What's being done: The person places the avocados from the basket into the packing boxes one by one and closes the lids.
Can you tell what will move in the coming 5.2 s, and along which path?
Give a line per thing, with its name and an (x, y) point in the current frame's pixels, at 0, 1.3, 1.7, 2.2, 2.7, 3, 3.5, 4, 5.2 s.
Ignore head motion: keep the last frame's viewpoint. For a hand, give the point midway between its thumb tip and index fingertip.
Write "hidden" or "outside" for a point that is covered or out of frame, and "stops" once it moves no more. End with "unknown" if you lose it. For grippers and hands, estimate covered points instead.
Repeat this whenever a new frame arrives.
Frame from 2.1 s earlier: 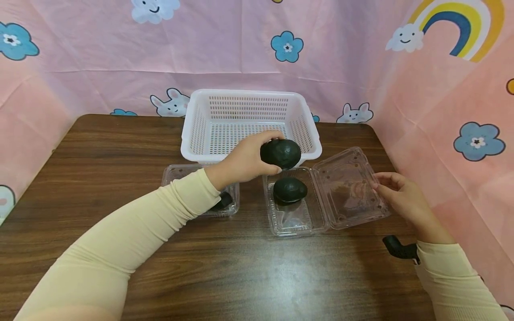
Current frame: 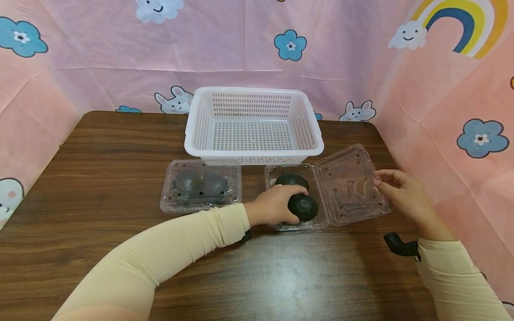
dark green avocado: (302, 207) (305, 211) (305, 211) (305, 212) (305, 213) (304, 213) (303, 214) (302, 211) (306, 222)
left hand: (295, 207) (295, 211) (296, 210) (297, 210) (295, 210) (295, 211) (294, 212) (292, 201) (268, 173)
right hand: (366, 178) (366, 180) (367, 181) (366, 184) (367, 185) (369, 185) (368, 185) (368, 187) (372, 192)

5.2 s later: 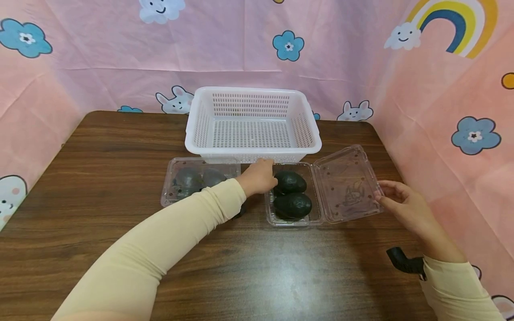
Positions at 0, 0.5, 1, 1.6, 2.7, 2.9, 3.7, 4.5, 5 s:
clear plastic clamshell box: (322, 189) (323, 189) (322, 188) (325, 190) (321, 191) (321, 191) (318, 195) (317, 197) (315, 198)
left hand: (267, 170) (266, 169) (266, 167) (264, 173) (263, 178) (263, 179) (262, 187) (265, 191) (268, 194)
right hand: (368, 189) (367, 191) (367, 188) (370, 184) (362, 178) (358, 180) (349, 185) (345, 189) (341, 192)

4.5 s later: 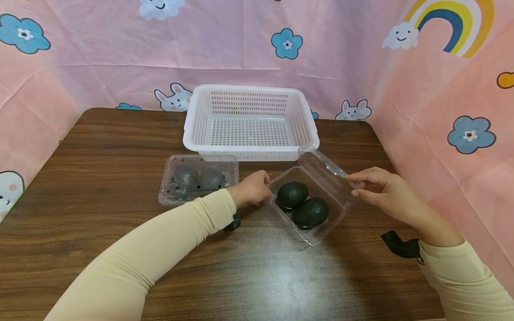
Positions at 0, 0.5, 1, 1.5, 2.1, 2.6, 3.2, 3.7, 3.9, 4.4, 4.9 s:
left hand: (263, 189) (266, 192) (269, 194) (271, 196) (273, 195) (272, 195) (272, 192) stops
right hand: (342, 186) (338, 190) (339, 192) (336, 196) (335, 195) (331, 198) (328, 203) (328, 205) (329, 205) (333, 201) (338, 193)

